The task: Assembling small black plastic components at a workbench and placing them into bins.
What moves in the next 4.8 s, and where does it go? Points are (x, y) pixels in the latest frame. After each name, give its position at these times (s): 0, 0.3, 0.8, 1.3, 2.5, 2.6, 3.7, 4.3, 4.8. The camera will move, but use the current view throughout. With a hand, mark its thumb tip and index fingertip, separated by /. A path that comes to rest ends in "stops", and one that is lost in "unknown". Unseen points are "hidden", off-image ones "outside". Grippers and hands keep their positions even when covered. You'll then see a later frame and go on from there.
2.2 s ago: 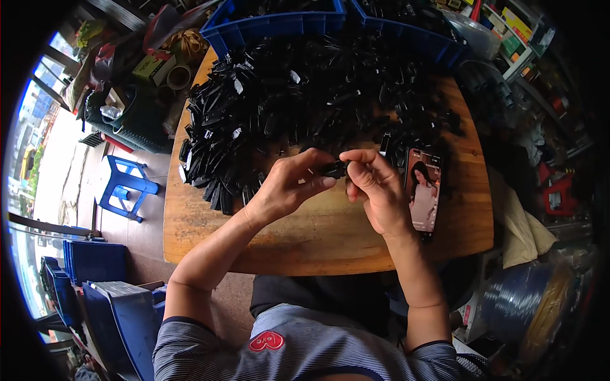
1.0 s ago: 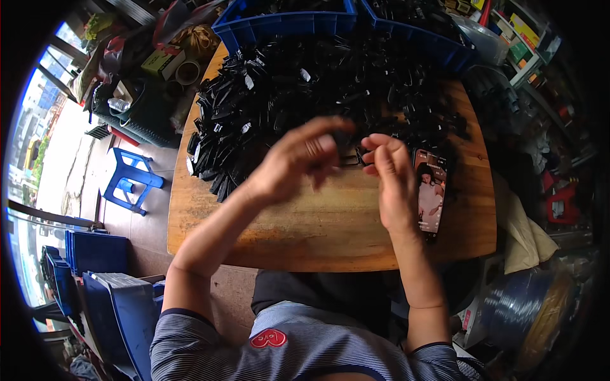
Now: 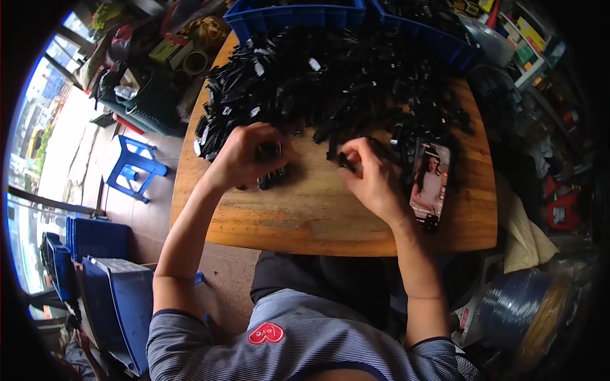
black plastic clip body: (269, 150) (280, 157) (300, 168) (299, 170) hidden hidden hidden hidden hidden
black plastic clip lever: (346, 163) (337, 165) (345, 153) (340, 181) hidden hidden hidden hidden hidden
black plastic clip lever: hidden hidden hidden hidden hidden hidden (361, 149) (354, 160) (353, 161)
left hand: (277, 159)/(288, 140) (278, 170)/(292, 158) (329, 169)/(325, 149) (324, 177)/(328, 159) outside (325, 10)/(319, 8) (316, 166)/(321, 160) (312, 144)/(311, 138) (236, 201)/(238, 195)
right hand: (345, 170)/(349, 151) (342, 165)/(340, 146) (355, 155)/(347, 143) (339, 167)/(333, 166) (345, 168)/(347, 160) (345, 169)/(346, 162) (370, 157)/(371, 148) (360, 164)/(360, 156) (360, 164)/(361, 156)

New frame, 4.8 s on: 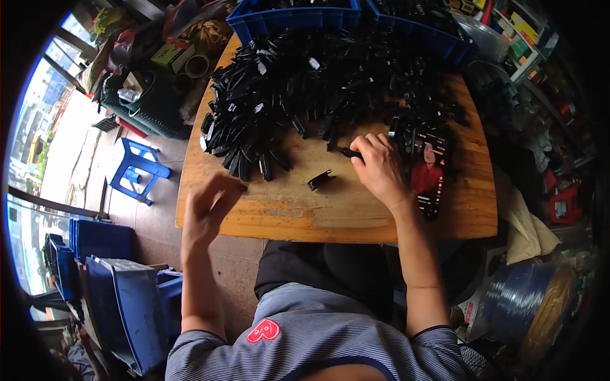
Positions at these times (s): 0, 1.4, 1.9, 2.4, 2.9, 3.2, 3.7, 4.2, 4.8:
black clip body with wire spring: (320, 180) (320, 180) (320, 180) (320, 180) (320, 180) (315, 179) (323, 191) (334, 159) (332, 163)
black plastic clip lever: (351, 153) (344, 145) (349, 143) (338, 158) (387, 175) (374, 169) (355, 162) (352, 164) (343, 156)
black plastic clip body: hidden (329, 145) (327, 148) (330, 149) (289, 137) (295, 144) (304, 154) (311, 163) (314, 164)
left hand: (240, 193)/(242, 186) (330, 157)/(325, 135) (329, 161)/(324, 139) (334, 158)/(333, 146) (300, 148)/(302, 130) (319, 184)/(321, 168) (311, 187)/(337, 185) (331, 171)/(336, 151) (346, 178)/(346, 162)
right hand: (358, 157)/(359, 149) (350, 140)/(340, 136) (353, 142)/(345, 139) (348, 139)/(339, 135) (395, 146)/(398, 138) (381, 185)/(389, 178) (353, 167)/(353, 157) (357, 158)/(353, 150) (342, 163)/(343, 152)

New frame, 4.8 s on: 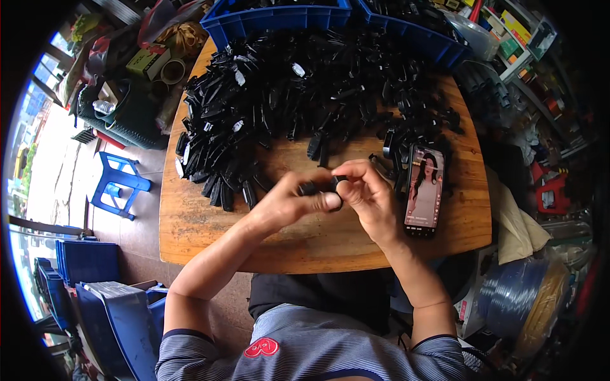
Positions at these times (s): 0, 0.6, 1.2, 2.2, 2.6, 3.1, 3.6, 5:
black plastic clip body: (307, 189) (304, 183) (301, 176) (294, 178) (314, 176) (234, 97) hidden hidden
black plastic clip lever: hidden hidden (354, 177) (351, 188) (346, 187) hidden hidden hidden
left hand: (343, 205)/(341, 184) (309, 158)/(313, 143) (328, 188)/(333, 164) (330, 190)/(329, 170) (341, 180)/(345, 175) (239, 72)/(249, 73) outside (305, 147)/(318, 133)
right hand: (339, 188)/(338, 175) (353, 177)/(351, 170) (364, 167)/(355, 167) (354, 175)/(342, 170) (352, 174)/(345, 165) (310, 190)/(309, 169) (310, 192)/(308, 182) (378, 149)/(371, 132)

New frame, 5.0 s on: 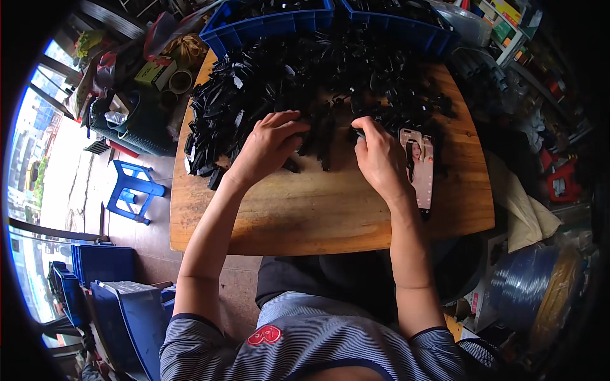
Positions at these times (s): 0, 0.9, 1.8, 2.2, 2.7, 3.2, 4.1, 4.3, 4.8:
black plastic clip body: hidden hidden (307, 145) (301, 141) (311, 154) (305, 159) (284, 149) (285, 152) (288, 159)
black plastic clip lever: hidden hidden hidden hidden hidden hidden (337, 161) (336, 146) (341, 142)
left hand: (297, 140)/(309, 127) (321, 143)/(328, 137) (301, 139)/(310, 133) (302, 144)/(309, 134) (313, 165)/(312, 145) (312, 172)/(309, 152) (296, 150)/(294, 141) (292, 162)/(308, 147) (307, 163)/(308, 143)
right hand: (366, 137)/(357, 122) (346, 147)/(347, 132) (315, 149)/(323, 137) (310, 149)/(315, 140) (325, 142)/(313, 142) (321, 148)/(316, 152) (332, 164)/(330, 145) (337, 142)/(331, 123) (336, 142)/(340, 130)

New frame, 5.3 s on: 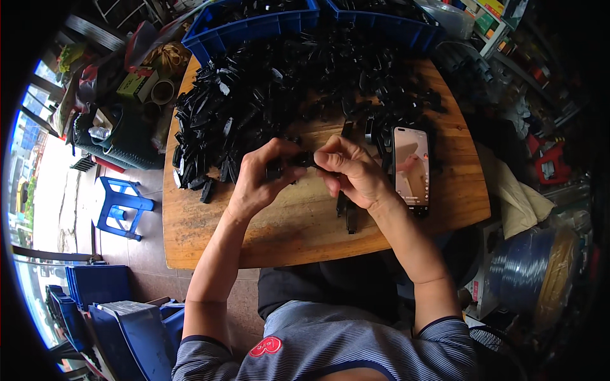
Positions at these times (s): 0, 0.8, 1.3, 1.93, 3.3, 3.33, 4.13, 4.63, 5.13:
black plastic clip lever: (341, 205) (339, 197) (328, 168) (327, 159) (266, 136) (268, 136) (298, 149) hidden hidden
black plastic clip body: (274, 169) (245, 151) (260, 159) (279, 169) (249, 146) (250, 147) (279, 158) (291, 170) hidden
left hand: (302, 172)/(296, 153) (274, 157)/(274, 130) (295, 175)/(286, 168) (310, 175)/(309, 152) (275, 148)/(277, 140) (275, 147)/(276, 140) (295, 157)/(306, 149) (320, 183)/(318, 137) (224, 7)/(223, 0)
right hand: (321, 154)/(322, 158) (333, 210)/(339, 188) (322, 180)/(319, 158) (341, 144)/(339, 141) (342, 225)/(351, 198) (341, 226)/(345, 200) (304, 176)/(310, 163) (304, 163)/(315, 154) (342, 135)/(342, 125)

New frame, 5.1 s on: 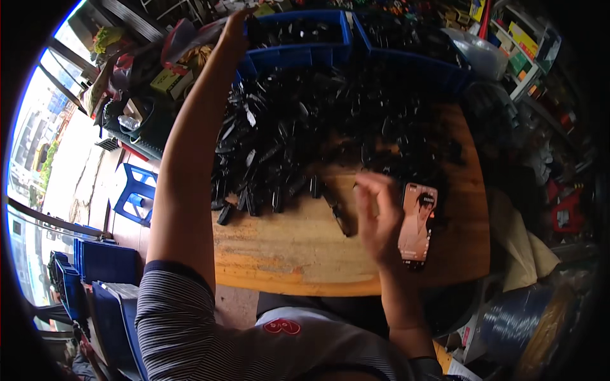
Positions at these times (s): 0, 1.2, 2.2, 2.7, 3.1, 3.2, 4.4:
black plastic clip body: hidden hidden (317, 206) (315, 216) (321, 214) (319, 207) (295, 205)
black plastic clip lever: hidden hidden (341, 215) (331, 227) (324, 226) hidden hidden
left hand: (265, 32)/(265, 23) (315, 195)/(309, 186) (319, 217)/(322, 201) (316, 226)/(319, 206) (317, 218)/(338, 205) (313, 210)/(331, 200) (317, 214)/(319, 195)
right hand: (358, 189)/(360, 179) (324, 209)/(328, 205) (342, 199)/(340, 198) (331, 213)/(326, 209) (322, 212)/(323, 197) (335, 197)/(336, 181) (332, 201)/(336, 195)

